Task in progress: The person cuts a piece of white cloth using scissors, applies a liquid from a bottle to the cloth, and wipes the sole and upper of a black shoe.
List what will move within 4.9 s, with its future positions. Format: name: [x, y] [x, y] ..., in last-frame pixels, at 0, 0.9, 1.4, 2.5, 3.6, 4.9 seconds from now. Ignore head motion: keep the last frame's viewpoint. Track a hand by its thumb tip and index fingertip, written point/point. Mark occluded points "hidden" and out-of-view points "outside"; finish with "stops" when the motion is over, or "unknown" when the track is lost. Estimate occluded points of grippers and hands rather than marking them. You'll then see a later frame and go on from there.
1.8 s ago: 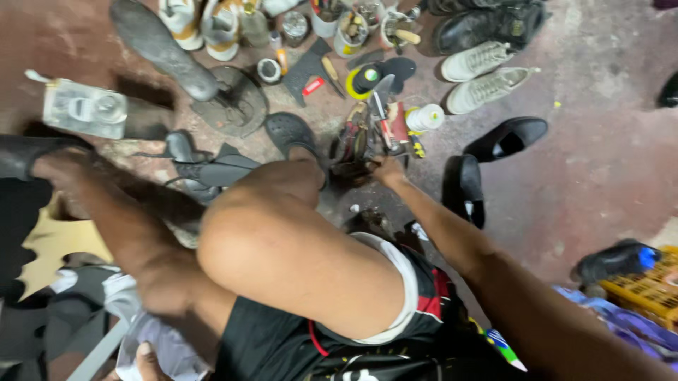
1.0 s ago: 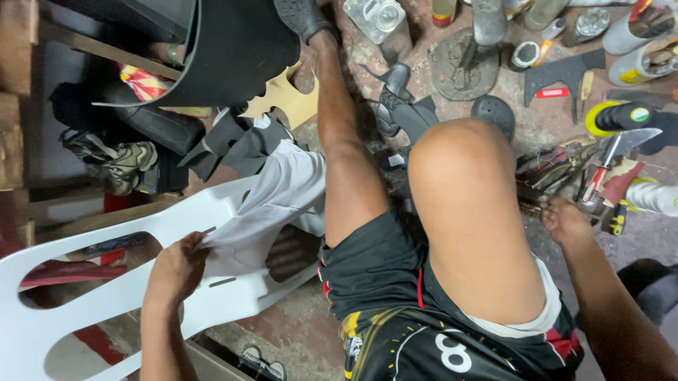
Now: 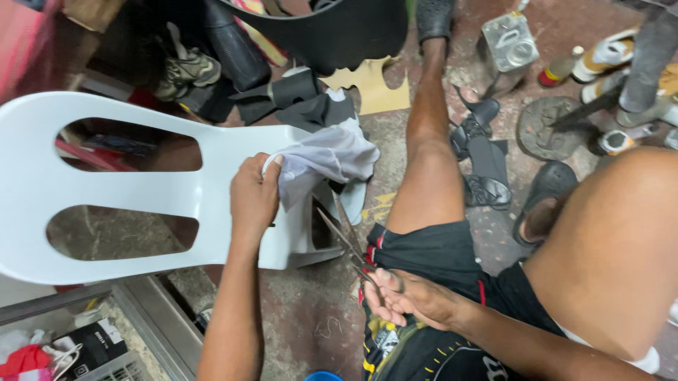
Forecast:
metal scissors: [355, 254] [339, 250] [331, 225] [340, 222] [351, 215] [356, 232]
large white cloth: [326, 159] [326, 167] [338, 174] [350, 166] [353, 163] [356, 165]
left hand: [277, 160]/[277, 167] [257, 172]/[261, 172] [295, 208]/[284, 210] [313, 210]/[334, 203] [333, 207]/[352, 202] [330, 207]/[344, 212]
right hand: [383, 272]/[379, 305] [359, 268]/[364, 289] [358, 238]/[357, 258] [362, 240]/[361, 261] [371, 235]/[381, 254] [366, 254]/[374, 276]

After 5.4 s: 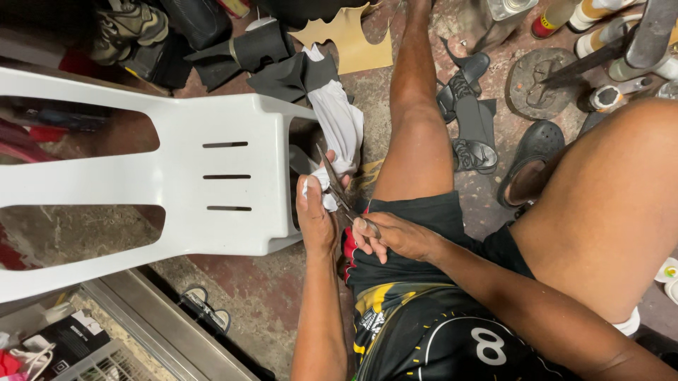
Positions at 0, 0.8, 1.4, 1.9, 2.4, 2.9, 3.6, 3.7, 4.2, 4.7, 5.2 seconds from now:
metal scissors: [340, 197] [338, 191] [345, 181] [346, 184] [349, 182] [351, 181] [347, 188] [346, 188] [357, 173] [510, 100] outside
small white cloth piece: hidden hidden hidden hidden hidden hidden [330, 189] [328, 190] [331, 191] [267, 183] [439, 195]
left hand: [308, 175]/[327, 174] [311, 173]/[325, 164] [324, 170]/[341, 165] [326, 169]/[343, 168] [326, 171]/[343, 164] [337, 175]/[353, 176] [335, 183]/[345, 190] [335, 185]/[344, 191] [318, 183]/[330, 180] [250, 182]/[280, 168] [436, 201]/[437, 185]
right hand: [360, 222]/[365, 246] [353, 224]/[359, 240] [362, 204]/[373, 229] [361, 209]/[367, 227] [362, 205]/[370, 221] [371, 199]/[374, 221] [370, 203]/[369, 226] [371, 202]/[368, 225] [373, 196]/[376, 212] [538, 168]/[510, 174] outside

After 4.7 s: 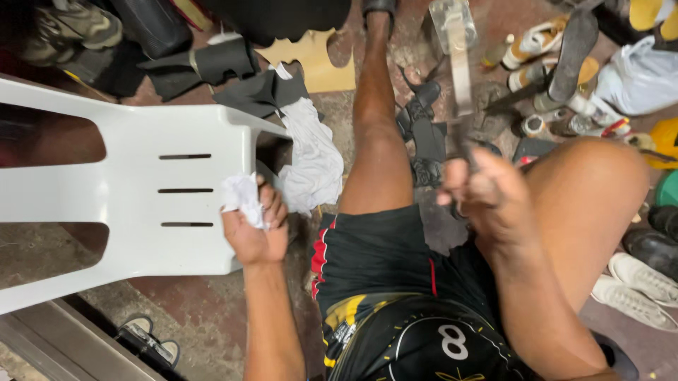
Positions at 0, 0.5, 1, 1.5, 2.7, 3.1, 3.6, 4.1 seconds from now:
metal scissors: [463, 127] outside [525, 279] hidden hidden hidden hidden hidden
small white cloth piece: [244, 198] [405, 211] [404, 195] [413, 192] [509, 241] [477, 252] [547, 275] [595, 292]
left hand: [226, 197]/[257, 183] [403, 217]/[404, 202] [401, 184]/[400, 189] [415, 179]/[408, 183] [503, 245]/[507, 220] [472, 226]/[479, 211] [474, 258]/[471, 251] [369, 267]/[357, 242]
right hand: [487, 184]/[466, 190] outside [508, 285]/[505, 288] [516, 248]/[523, 255] [552, 284]/[571, 233] [488, 273]/[491, 268] [542, 274]/[531, 266] [593, 277]/[608, 262]

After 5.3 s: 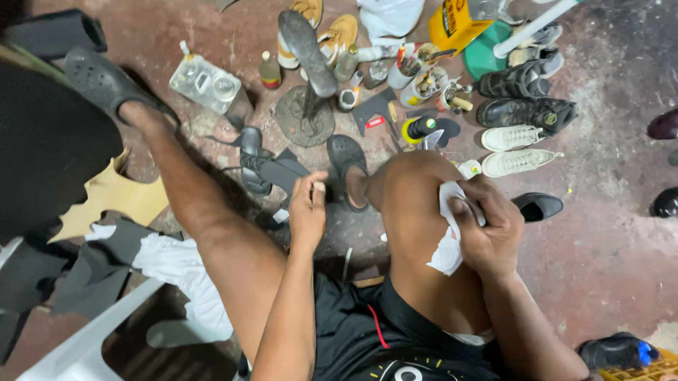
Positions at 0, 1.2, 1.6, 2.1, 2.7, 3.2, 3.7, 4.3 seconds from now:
small white cloth piece: [451, 228] [405, 130] [362, 61] [342, 54] [380, 86] [378, 143] [378, 147] [382, 135]
clear glass bottle: [346, 65] [346, 65] [346, 65] [328, 59] [355, 72] [367, 133] [368, 137] [373, 131]
small white bottle cap: [353, 49] [353, 49] [353, 49] hidden hidden [374, 137] [373, 140] [379, 129]
left hand: [318, 183]/[323, 173] [329, 193]/[333, 187] [337, 194]/[330, 199] [329, 191]/[317, 194] [328, 191]/[317, 192] [327, 172]/[319, 172] [369, 157]/[362, 133] [373, 157]/[373, 131]
right hand: [453, 200]/[456, 190] [401, 98]/[393, 105] [357, 58]/[362, 56] [334, 59]/[343, 41] [367, 86]/[378, 78] [367, 143]/[379, 139] [370, 150]/[377, 142] [374, 145]/[379, 133]

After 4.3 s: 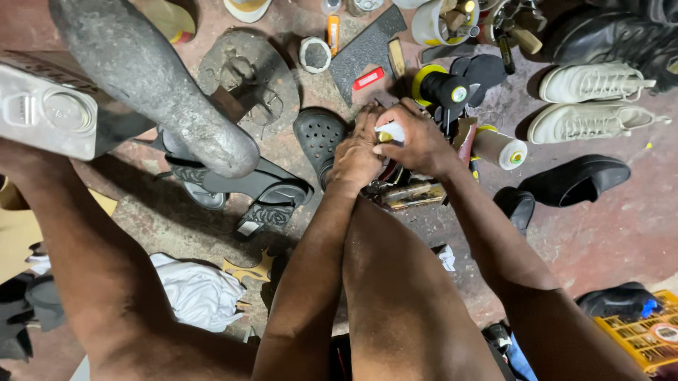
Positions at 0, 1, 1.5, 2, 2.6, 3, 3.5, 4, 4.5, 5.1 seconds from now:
small white cloth piece: [392, 131] [388, 128] [387, 126] [384, 127] [380, 63] [388, 52] [393, 168] [366, 181] [356, 186] [352, 190]
small white bottle cap: [385, 137] [381, 135] [380, 131] [377, 130] [358, 85] [345, 55] stops
left hand: [380, 152]/[376, 107] [375, 150]/[372, 106] [377, 146]/[371, 102] [373, 143]/[371, 99] [379, 140]/[374, 100] [382, 141]/[371, 94] [385, 173]/[381, 142] [347, 182]/[346, 180] [338, 178]/[340, 183] [346, 182]/[345, 181]
right hand: [379, 153]/[385, 129] [379, 147]/[382, 121] [376, 145]/[383, 121] [373, 144]/[386, 127] [370, 62]/[385, 47] [382, 42]/[385, 33] [396, 156]/[399, 152] [370, 182]/[369, 174] [356, 194]/[355, 188] [356, 193]/[354, 179]

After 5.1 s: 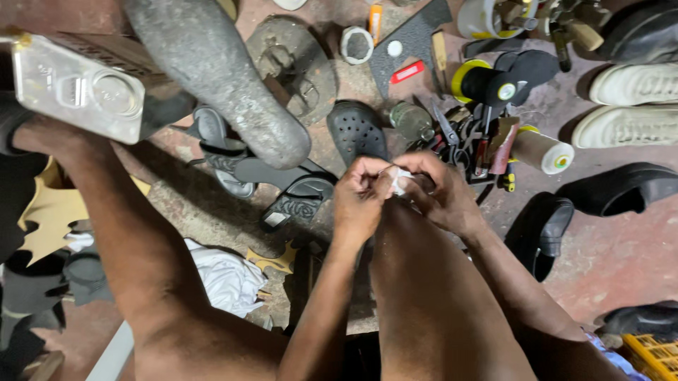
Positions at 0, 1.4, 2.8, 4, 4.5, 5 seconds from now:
small white cloth piece: [398, 180] [440, 168] [444, 168] [443, 141] stops
clear glass bottle: [411, 121] [411, 121] [411, 121] [416, 162] stops
left hand: [392, 172]/[391, 170] [403, 173]/[401, 158] [402, 161]/[395, 131] [415, 188]/[400, 161] [414, 188]/[398, 166] [414, 185]/[399, 160]
right hand: [403, 183]/[402, 169] [443, 171]/[442, 167] [445, 173]/[448, 166] [447, 134]/[436, 127] stops

